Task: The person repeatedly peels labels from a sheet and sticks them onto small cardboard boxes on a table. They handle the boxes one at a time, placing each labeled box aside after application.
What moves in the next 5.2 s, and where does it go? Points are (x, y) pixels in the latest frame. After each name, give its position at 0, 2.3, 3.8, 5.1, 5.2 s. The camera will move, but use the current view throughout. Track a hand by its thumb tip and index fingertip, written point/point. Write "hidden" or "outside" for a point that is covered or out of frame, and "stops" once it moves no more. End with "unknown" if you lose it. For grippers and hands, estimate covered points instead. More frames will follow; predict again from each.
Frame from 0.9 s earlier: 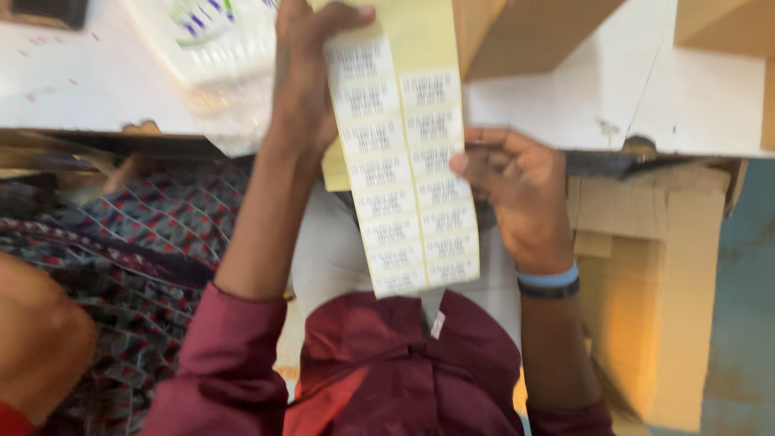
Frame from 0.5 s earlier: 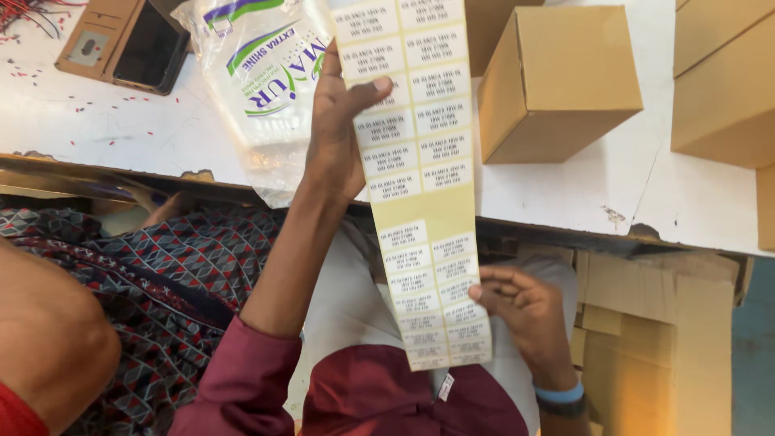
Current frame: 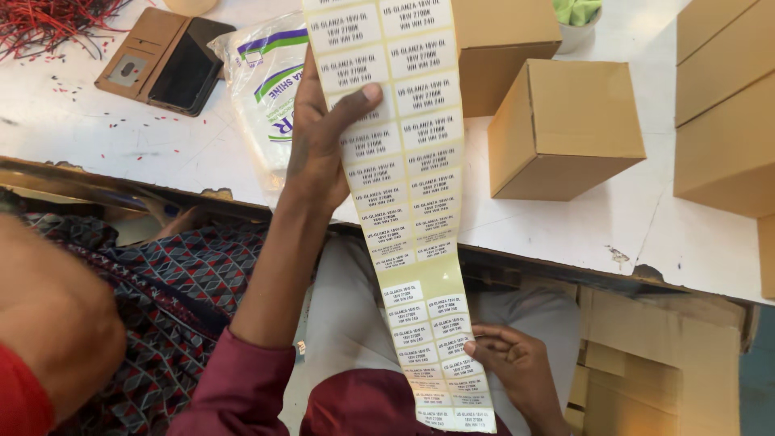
long yellow-backed label sheet: (409, 218) (389, 149) (402, 197) (444, 232) (445, 227)
white printed label: (446, 305) (440, 316) (456, 307) (472, 230) (473, 222)
left hand: (375, 98)/(350, 27) (358, 74)/outside (306, 28)/outside (426, 199)/(439, 204) (428, 189)/(442, 197)

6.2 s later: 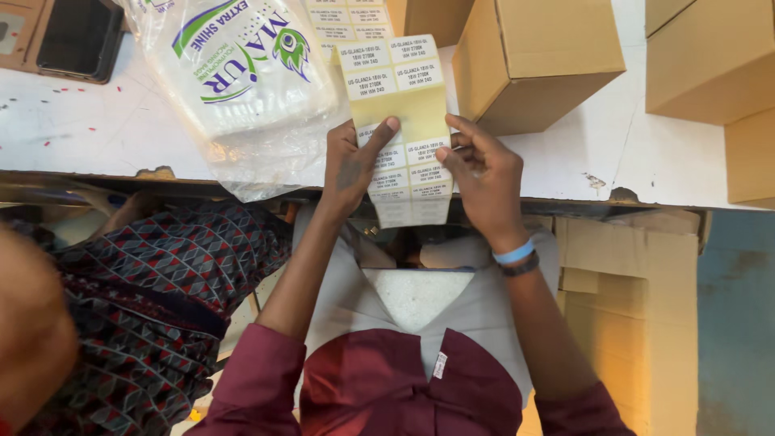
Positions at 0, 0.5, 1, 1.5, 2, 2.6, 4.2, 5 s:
long yellow-backed label sheet: (400, 115) (402, 124) (402, 121) (394, 112) (399, 115) (398, 112) (394, 125) (416, 118)
small cardboard box: (535, 63) (535, 63) (535, 63) (535, 63) (535, 63) (535, 63) outside outside
white printed label: (427, 151) (427, 150) (626, 9) outside outside outside outside outside
left hand: (395, 121)/(403, 121) (397, 117)/(405, 125) (396, 112)/(402, 112) (391, 118)/(397, 120) (395, 122)/(400, 126) (393, 121)/(397, 125) (411, 167)/(412, 163) (420, 151)/(420, 151)
right hand: (439, 153)/(449, 120) (443, 147)/(445, 135) (648, 30)/(665, 19) outside outside outside (394, 32)/outside outside

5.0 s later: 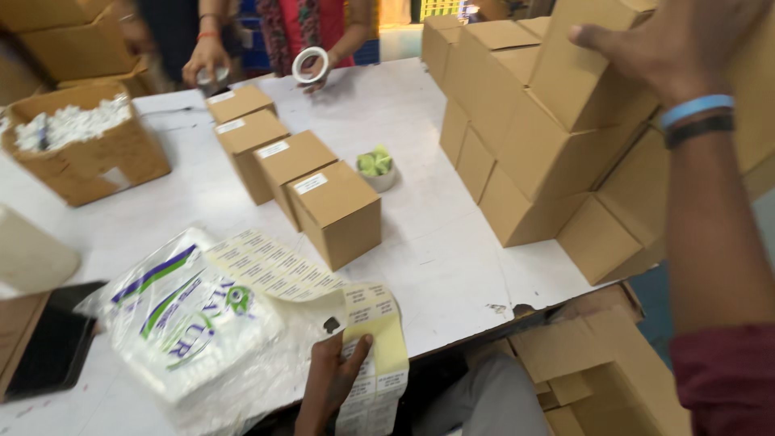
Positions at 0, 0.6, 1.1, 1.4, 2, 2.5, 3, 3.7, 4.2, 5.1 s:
long yellow-backed label sheet: (357, 315) (343, 321) (340, 331) (327, 337) (339, 353) (318, 336) (333, 338) (346, 329) (342, 328) (339, 330)
small cardboard box: (593, 67) (471, 205) (423, 281) (393, 270) stops
white printed label: hidden hidden hidden hidden hidden hidden (438, 120) (447, 53) (393, 201) (376, 224)
left hand: (368, 340)/(370, 339) (359, 341)/(358, 335) (344, 346)/(345, 340) (336, 368)/(340, 359) (338, 366)/(364, 362) (326, 325)/(342, 328) (316, 332)/(328, 327) (342, 330)/(349, 324) stops
right hand: (590, 40)/outside (469, 235)/(491, 205) (396, 310)/(423, 289) (397, 358)/(403, 331) (358, 386)/(356, 360) (367, 387)/(373, 382) (465, 136)/(461, 131) (416, 88)/(447, 55) (412, 188)/(413, 189) (388, 206)/(391, 208)

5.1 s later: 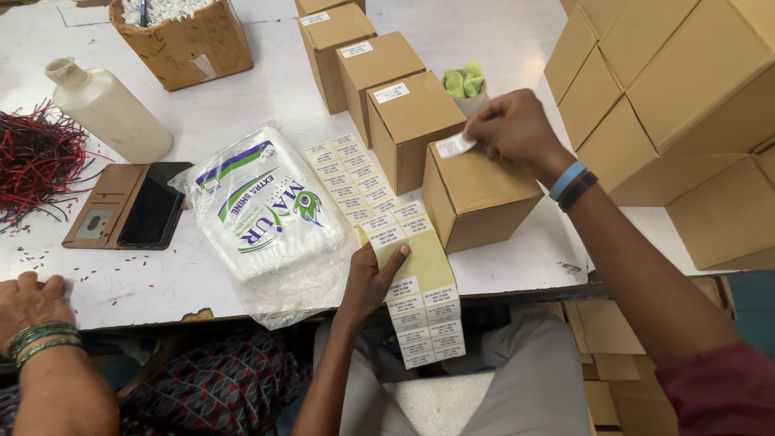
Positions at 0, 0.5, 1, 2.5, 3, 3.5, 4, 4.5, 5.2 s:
small cardboard box: (480, 194) (480, 201) (499, 206) (499, 206) (494, 204) (489, 199) (506, 151) (488, 105) (488, 105)
white printed label: (455, 145) (469, 133) (491, 167) (473, 164) (475, 159) (470, 164) (499, 112) (458, 79) (458, 79)
right hand: (473, 126)/(476, 129) (474, 225)/(489, 137) (512, 159)/(510, 155) (483, 159)/(492, 150) (454, 163)/(482, 155) (507, 161)/(520, 144) (507, 165)/(531, 129) (407, 88)/(405, 88) (413, 100)/(405, 87)

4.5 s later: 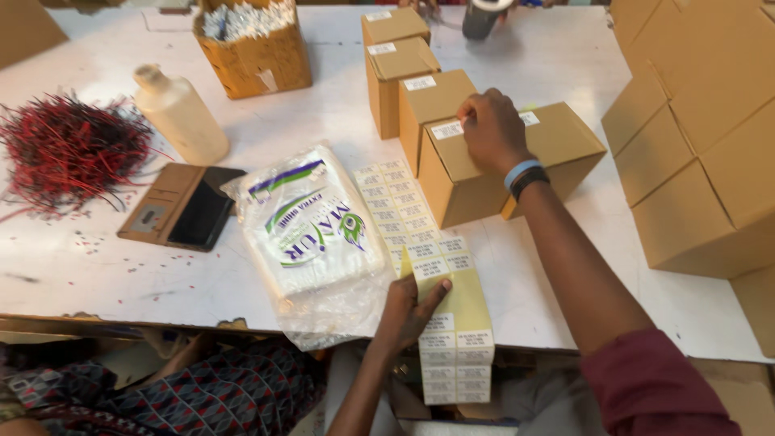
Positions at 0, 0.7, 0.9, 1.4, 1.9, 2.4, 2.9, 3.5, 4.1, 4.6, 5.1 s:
small cardboard box: (460, 173) (460, 173) (460, 173) (454, 182) (458, 190) (456, 186) (470, 203) stops
white printed label: (447, 130) (447, 129) (446, 130) (440, 147) (436, 153) (455, 134) (461, 135) (442, 160) (445, 159) (453, 161) (452, 164)
right hand: (466, 120)/(464, 119) (470, 132)/(464, 118) (470, 129)/(464, 111) (464, 135)/(454, 136) (446, 144)/(453, 143) (446, 197)/(468, 123) (468, 142)/(475, 132) (451, 161)/(462, 152) (456, 163)/(486, 128) (465, 145)/(479, 134) (457, 163)/(476, 123)

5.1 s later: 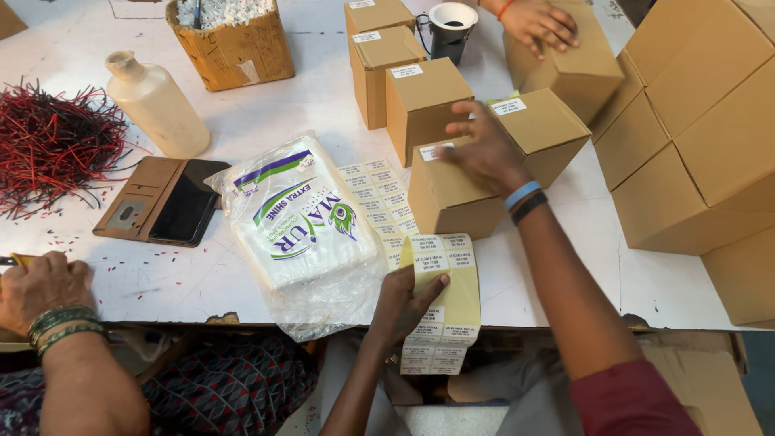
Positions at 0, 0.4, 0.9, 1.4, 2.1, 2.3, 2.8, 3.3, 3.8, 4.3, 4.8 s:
long yellow-backed label sheet: (438, 272) (437, 270) (430, 270) (433, 272) (428, 275) (426, 274) (437, 328) (345, 340) (382, 379) (451, 357) (479, 355)
small cardboard box: (454, 190) (448, 189) (431, 152) (435, 151) (435, 151) (435, 151) (435, 151) (424, 169) (434, 148) (457, 214) (457, 214)
small cardboard box: (542, 136) (542, 136) (542, 136) (511, 131) stops
small cardboard box: (579, 75) (579, 75) (579, 75) (579, 75) (606, 252) (588, 262) (560, 235) stops
white printed label: (436, 151) (433, 151) (419, 111) (414, 113) (414, 113) (414, 113) (414, 113) (396, 154) (394, 116) hidden hidden
white printed label: (507, 107) (507, 107) (507, 107) (483, 93) (486, 96) (486, 96) (486, 96) (486, 96) (486, 96) hidden hidden
left hand: (444, 276)/(441, 271) (443, 277)/(441, 271) (438, 279)/(437, 274) (439, 277)/(435, 273) (432, 277)/(432, 273) (429, 284)/(429, 280) (444, 383)/(442, 358) (73, 309)/(75, 292) (93, 334)/(91, 313) (437, 331)/(451, 328) (450, 335)/(469, 341)
right hand: (440, 151)/(458, 111) (450, 175)/(458, 155) (433, 144)/(446, 120) (460, 115)/(475, 100) (596, 257)/(629, 225) (591, 287)/(609, 246) (552, 253)/(564, 214) (421, 179)/(419, 159) (380, 151)/(390, 101) (500, 360)/(503, 305) (479, 366)/(485, 331)

